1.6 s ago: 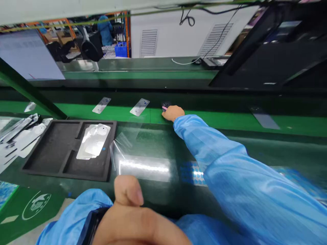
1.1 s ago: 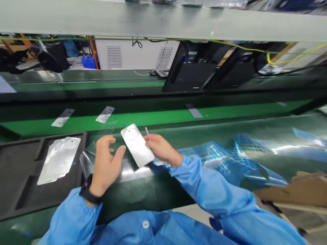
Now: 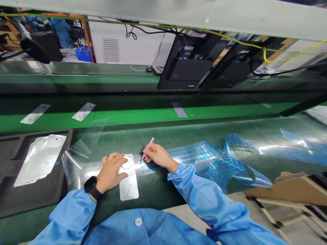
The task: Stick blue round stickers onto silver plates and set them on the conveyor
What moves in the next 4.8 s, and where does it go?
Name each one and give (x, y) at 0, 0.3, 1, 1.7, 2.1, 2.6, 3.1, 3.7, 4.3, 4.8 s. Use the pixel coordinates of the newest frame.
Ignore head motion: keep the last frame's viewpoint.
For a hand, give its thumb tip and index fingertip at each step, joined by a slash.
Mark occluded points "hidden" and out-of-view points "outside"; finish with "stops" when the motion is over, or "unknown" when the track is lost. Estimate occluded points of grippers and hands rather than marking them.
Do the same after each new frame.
pink tweezers: (148, 148) (149, 148) (138, 148) (138, 149) (140, 148) (141, 153) (132, 148) (132, 106) (150, 149) (146, 151)
silver plate: (128, 177) (128, 177) (128, 177) (128, 177) (128, 177) (128, 177) (128, 177) (96, 109) stops
silver plate: (49, 156) (49, 156) (49, 156) (49, 156) (49, 156) (49, 156) (49, 156) (79, 158) (110, 161) (129, 178)
blue round sticker: hidden (142, 162) (130, 163) (131, 163) hidden hidden hidden hidden hidden hidden
left hand: (124, 174)/(128, 162) (126, 175)/(127, 166) (127, 176)/(125, 169) (126, 175)/(130, 165) (126, 175)/(131, 165) (127, 174)/(131, 165) (132, 170)/(128, 161) unknown
right hand: (141, 151)/(144, 153) (140, 149)/(145, 153) (131, 150)/(134, 153) (132, 151)/(134, 153) (133, 151)/(135, 154) (134, 156)/(135, 159) (134, 160)/(133, 157) (125, 115)/(126, 116) (141, 155)/(145, 156) (141, 156)/(142, 158)

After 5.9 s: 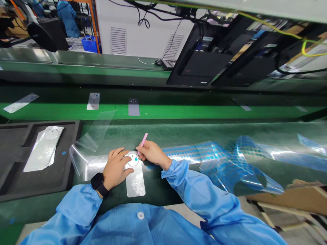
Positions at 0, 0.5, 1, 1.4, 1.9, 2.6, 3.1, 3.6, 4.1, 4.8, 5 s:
pink tweezers: (143, 144) (142, 144) (142, 145) (144, 145) (147, 144) (142, 89) (172, 136) (156, 146) (153, 150) (146, 144) (141, 145)
silver plate: (134, 107) (134, 107) (134, 107) (134, 107) (134, 107) (134, 107) (101, 97) (129, 160) (129, 175) (132, 177) (132, 177)
left hand: (131, 169)/(131, 161) (131, 169)/(131, 161) (129, 169)/(135, 162) (129, 168)/(135, 161) (128, 168)/(133, 160) (107, 113)/(105, 108) (105, 106)/(103, 103) (117, 161)/(115, 160) (120, 181)/(121, 175) (129, 169)/(128, 160) (130, 169)/(130, 160)
right hand: (136, 148)/(138, 152) (136, 149)/(137, 152) (136, 150)/(137, 152) (137, 150)/(138, 152) (141, 148)/(140, 151) (134, 100)/(135, 97) (165, 136)/(162, 141) (149, 148)/(150, 150) (147, 154)/(148, 155) (139, 148)/(143, 151) (135, 148)/(137, 152)

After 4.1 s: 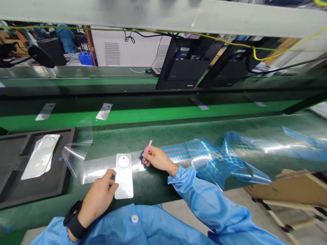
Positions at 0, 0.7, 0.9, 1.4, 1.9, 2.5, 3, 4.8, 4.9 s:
pink tweezers: (147, 151) (140, 146) (135, 147) (134, 148) (133, 148) (138, 148) (137, 148) (151, 149) (152, 146)
silver plate: (40, 157) (40, 157) (40, 157) (40, 157) (40, 157) (40, 157) (40, 157) hidden (81, 166)
left hand: (115, 183)/(117, 178) (126, 172)/(124, 163) (126, 172)/(126, 164) (127, 173)/(126, 164) (127, 172)/(127, 164) (126, 172)/(130, 166) (125, 171)/(128, 167) unknown
right hand: (141, 156)/(143, 157) (133, 151)/(137, 153) (129, 151)/(132, 154) (129, 152)/(131, 155) (129, 153)/(131, 155) (132, 152)/(133, 153) (131, 152)/(133, 153) (146, 147)/(146, 154) (145, 148)/(147, 151)

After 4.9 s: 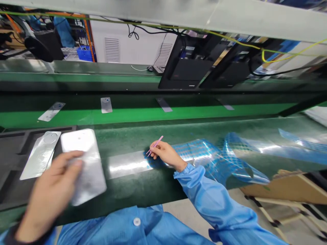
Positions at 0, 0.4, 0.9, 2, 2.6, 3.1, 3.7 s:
pink tweezers: (155, 146) (150, 141) (151, 141) (142, 147) stops
silver plate: (84, 166) (133, 174) (135, 177) stops
left hand: (81, 160)/(80, 154) (127, 172)/(129, 165) (129, 171)/(130, 161) (133, 174)/(133, 165) stops
right hand: (147, 148)/(150, 151) (144, 144)/(146, 146) (145, 144)/(146, 145) (135, 151)/(138, 154) stops

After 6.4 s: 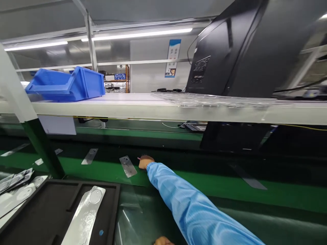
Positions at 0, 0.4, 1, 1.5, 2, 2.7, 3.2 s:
pink tweezers: (139, 159) (158, 160) outside outside outside outside outside
silver plate: (145, 157) (156, 167) outside outside stops
right hand: (139, 169)/(139, 164) (158, 168)/(156, 170) outside outside outside outside outside

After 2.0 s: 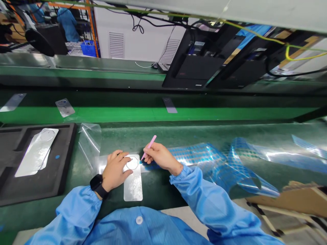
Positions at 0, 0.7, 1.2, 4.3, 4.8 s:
pink tweezers: (149, 147) (143, 147) (142, 147) (147, 148) (143, 148)
silver plate: (36, 152) (36, 152) (36, 152) (107, 164) (121, 173)
left hand: (129, 170)/(131, 161) (129, 170)/(132, 161) (128, 171)/(135, 166) (94, 164)/(96, 156) (114, 172)/(116, 167)
right hand: (140, 149)/(144, 153) (137, 151)/(138, 154) stops

